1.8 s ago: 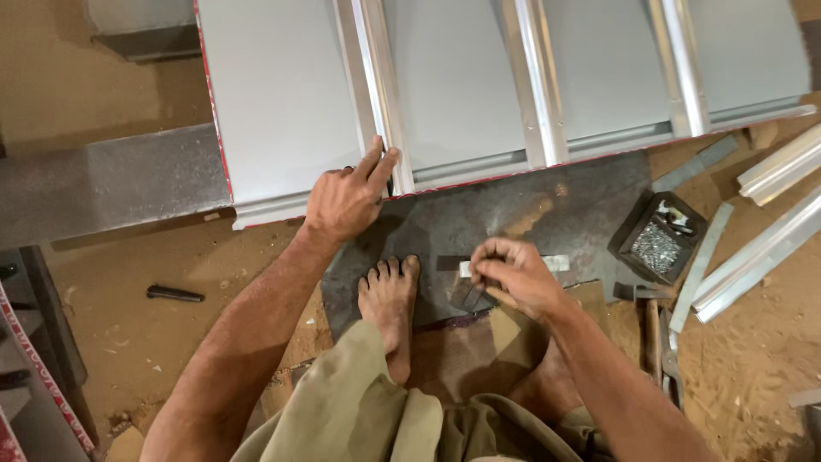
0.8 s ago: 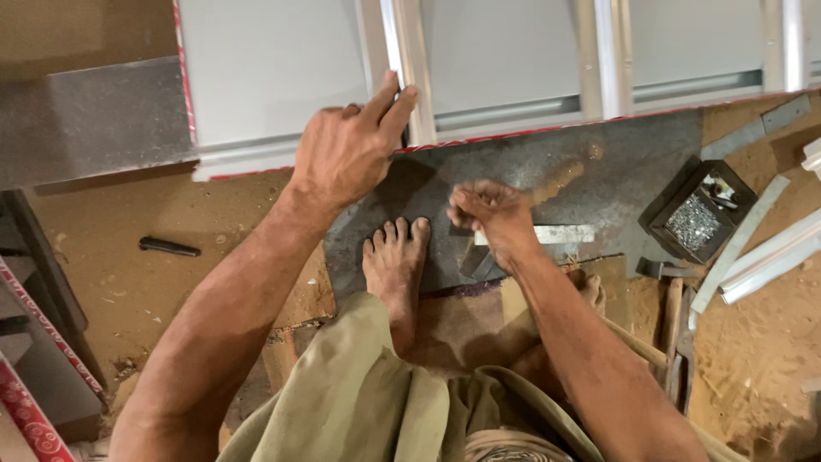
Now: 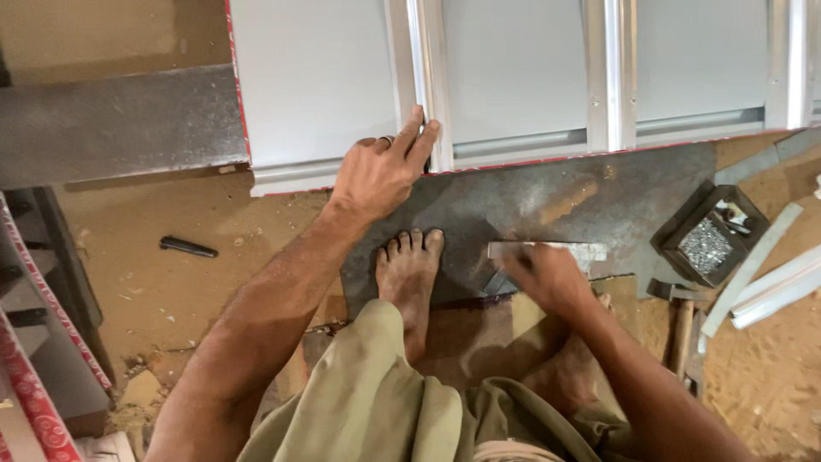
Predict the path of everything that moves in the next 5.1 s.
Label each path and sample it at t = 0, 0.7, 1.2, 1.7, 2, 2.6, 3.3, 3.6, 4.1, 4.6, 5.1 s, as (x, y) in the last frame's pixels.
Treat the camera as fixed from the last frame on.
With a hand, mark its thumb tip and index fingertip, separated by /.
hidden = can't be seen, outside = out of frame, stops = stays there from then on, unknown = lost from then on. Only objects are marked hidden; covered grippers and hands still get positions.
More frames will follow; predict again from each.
wooden-handled hammer: (529, 293) (523, 178) (509, 151) (502, 151) (540, 128) (525, 287) (521, 305) (521, 305) (521, 305) (535, 296) (489, 207)
ribbed grey sheet-metal panel with red edge: (526, 77) (539, 73) (539, 73) (539, 73) (539, 73) (539, 73) (548, 43) (496, 71) (520, 73) outside outside
short steel punch with flared head: (425, 160) (430, 156) (432, 158) (435, 156) (434, 157) hidden hidden (361, 150) (363, 174) (392, 96) (421, 15)
left hand: (403, 151)/(428, 119) (406, 147)/(424, 119) (410, 149)/(428, 120) (415, 149)/(430, 120) (415, 148)/(433, 119) (416, 146)/(431, 113) (355, 148)/(348, 149) (333, 121)/(337, 123) (345, 157)/(354, 152) (433, 46)/outside (442, 36)/outside
right hand: (503, 262)/(511, 258) (540, 222)/(555, 230) (528, 187)/(538, 209) (518, 184)/(542, 206) (573, 174)/(560, 198) (550, 308)/(550, 313) (481, 235)/(481, 240) (434, 149)/(438, 147) (471, 184)/(470, 199) (558, 306)/(569, 290) (528, 220)/(535, 219)

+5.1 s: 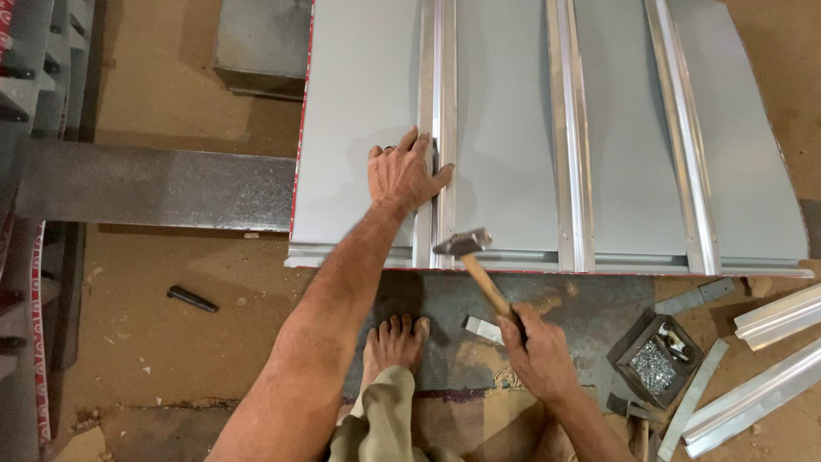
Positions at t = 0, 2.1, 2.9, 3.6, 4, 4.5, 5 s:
wooden-handled hammer: (490, 290) hidden hidden hidden hidden (496, 391) (522, 295)
short steel punch with flared head: (435, 157) hidden (426, 165) (428, 168) (435, 172) (411, 202) (417, 222)
short flat shiny metal strip: (493, 332) (463, 14) outside (343, 7) (468, 318) (504, 344) (504, 344)
left hand: (448, 173)/(425, 137) (441, 190)/(414, 163) (438, 180)/(414, 145) (437, 181)/(412, 145) (453, 179)/(425, 147) (417, 214)/(418, 204) (427, 228)/(421, 218)
right hand: (504, 321)/(510, 321) (471, 29)/(486, 35) outside/(380, 2) (365, 2)/(369, 6) (497, 298)/(504, 302) (529, 431)/(537, 423) (546, 369)/(561, 376)

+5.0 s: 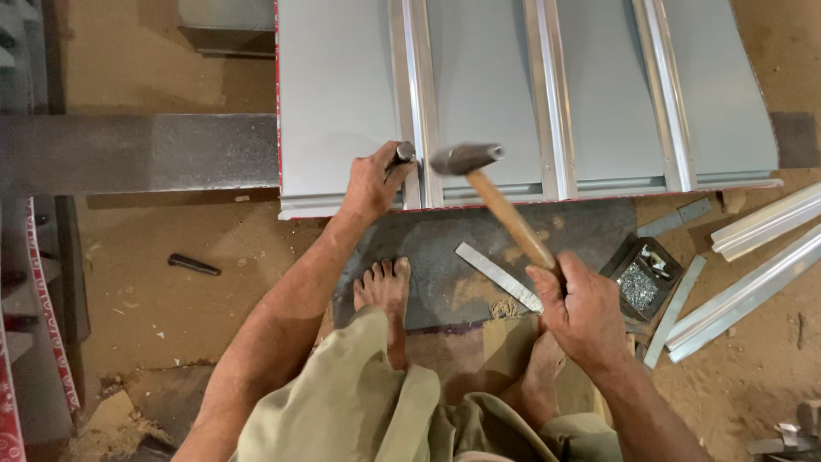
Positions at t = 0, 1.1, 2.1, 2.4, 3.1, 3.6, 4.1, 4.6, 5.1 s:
wooden-handled hammer: (508, 216) (473, 250) (506, 364) (506, 364) (506, 364) (506, 364) (506, 364) (506, 364) (517, 342)
ribbed grey sheet-metal panel with red edge: (513, 92) (513, 92) (503, 63) (514, 34) (514, 34) (495, 15) (497, 11) (500, 7) outside
short steel punch with flared head: (402, 158) (362, 141) (424, 133) (426, 116) (359, 131) (353, 126) (351, 115) (352, 128) (421, 65)
left hand: (411, 163)/(406, 154) (385, 141)/(379, 140) (442, 143)/(422, 128) (447, 127)/(423, 112) (358, 138)/(354, 122) (343, 131)/(350, 117) (353, 115)/(351, 103) (353, 131)/(351, 116) (433, 71)/(431, 71)
right hand: (534, 276)/(550, 283) (484, 285)/(500, 297) (623, 287)/(626, 287) (674, 295)/(672, 295) (486, 195)/(486, 193) (466, 155)/(469, 149) (437, 128)/(445, 127) (450, 163)/(462, 159) (527, 332)/(533, 325)

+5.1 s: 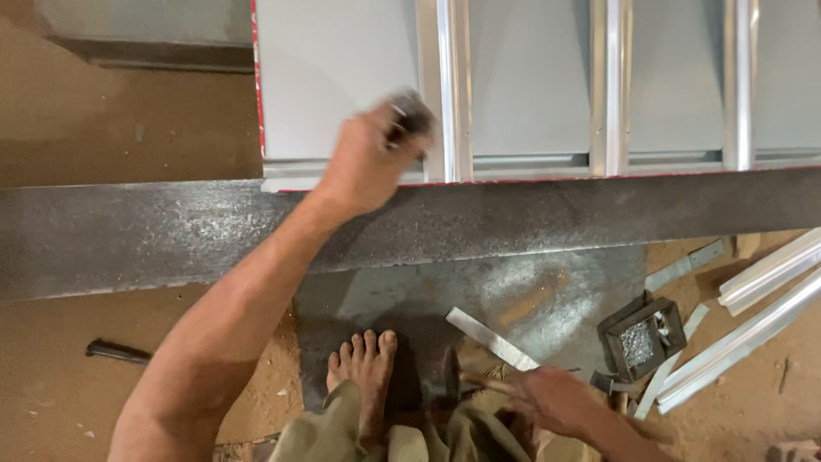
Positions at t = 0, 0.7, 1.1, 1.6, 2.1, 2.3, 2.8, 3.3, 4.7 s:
wooden-handled hammer: (500, 388) (519, 198) (511, 181) (536, 147) (564, 172) outside (513, 402) (533, 401) (533, 401)
ribbed grey sheet-metal panel with red edge: (539, 83) (539, 83) (539, 83) (539, 83) (539, 83) (539, 83) (539, 83) (593, 84) (586, 88)
short steel punch with flared head: (403, 122) (437, 165) (427, 163) (425, 144) (425, 146) (424, 148) (399, 158) (318, 190) (309, 171)
left hand: (421, 134)/(417, 129) (446, 183)/(433, 163) (439, 169)/(432, 148) (440, 162)/(427, 141) (438, 160)/(424, 144) (434, 162)/(424, 147) (410, 163)/(391, 158) (319, 200)/(311, 180) (311, 184)/(296, 159)
right hand: (515, 404)/(522, 390) (521, 233)/(540, 243) (525, 220)/(536, 236) (559, 202)/(559, 209) (567, 206)/(567, 232) (599, 208)/(579, 234) (502, 355)/(498, 357) (463, 303)/(454, 300) (441, 171)/(471, 199)

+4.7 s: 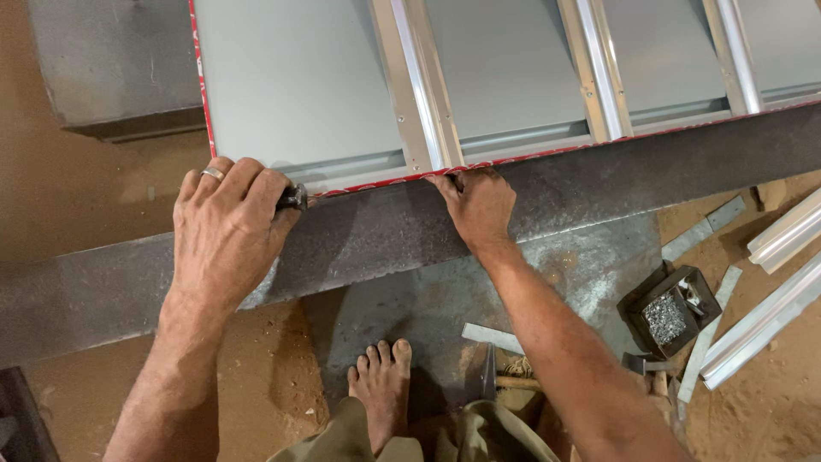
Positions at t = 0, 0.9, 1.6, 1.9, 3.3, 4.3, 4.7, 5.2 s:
wooden-handled hammer: (523, 382) (512, 369) (519, 195) (761, 136) (522, 186) (520, 263) (538, 380) (538, 380)
ribbed grey sheet-metal panel with red edge: (507, 71) (493, 45) (493, 45) (493, 45) (493, 45) (493, 45) (475, 53) (342, 89)
short steel punch with flared head: (291, 198) (411, 133) (445, 152) (442, 155) (444, 159) (416, 133) (512, 163) (332, 207)
left hand: (295, 209)/(277, 189) (420, 144)/(414, 125) (453, 166)/(444, 146) (453, 168)/(443, 148) (452, 170)/(446, 147) (437, 144)/(432, 130) (497, 160)/(496, 156) (346, 211)/(322, 199)
right hand: (426, 176)/(461, 197) (541, 371)/(553, 369) (539, 230)/(554, 241) (636, 222)/(614, 232) (535, 215)/(542, 236) (538, 306)/(540, 315) (554, 342)/(543, 339) (437, 312)/(438, 310)

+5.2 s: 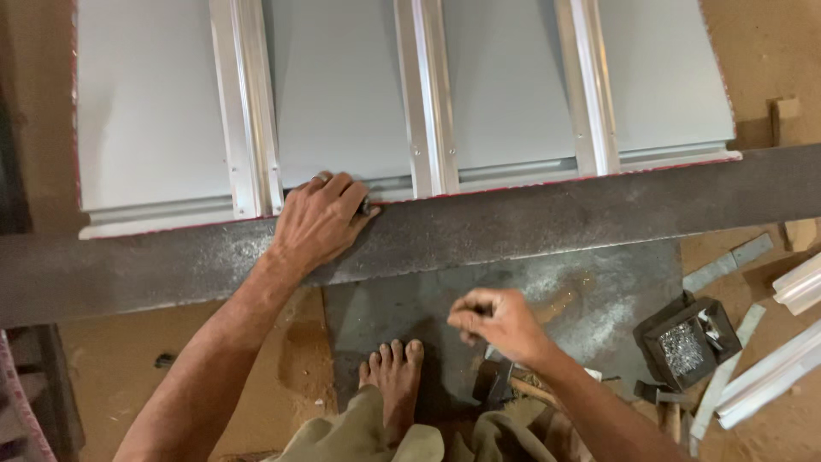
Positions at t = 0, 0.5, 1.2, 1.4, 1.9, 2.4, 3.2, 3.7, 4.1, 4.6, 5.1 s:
wooden-handled hammer: (536, 391) (536, 391) (536, 391) (549, 401) (662, 219) (507, 177) (727, 223) (550, 406) stops
ribbed grey sheet-metal panel with red edge: (391, 96) (319, 110) (330, 118) (327, 100) (327, 100) (327, 100) (327, 100) (327, 100) (381, 114) (374, 114) (371, 119)
short steel punch with flared head: (363, 207) (383, 188) (379, 200) (375, 175) (419, 172) (409, 156) (417, 168) (379, 177) (378, 202) (379, 188) (379, 192)
left hand: (376, 212)/(355, 198) (388, 200)/(367, 184) (386, 208)/(370, 192) (390, 189)/(373, 185) (425, 187)/(410, 173) (425, 179)/(412, 164) (422, 184)/(407, 170) (397, 175)/(379, 174) (385, 210)/(369, 193) (388, 197)/(367, 181) (387, 202)/(366, 187)
right hand: (454, 318)/(454, 317) (426, 197)/(431, 190) (487, 306)/(497, 304) (561, 415)/(567, 403) (576, 260)/(579, 255) (523, 208)/(538, 223) (690, 153)/(655, 211) (545, 360)/(550, 365) (468, 335)/(464, 331) (475, 211)/(468, 208) (452, 198)/(471, 189)

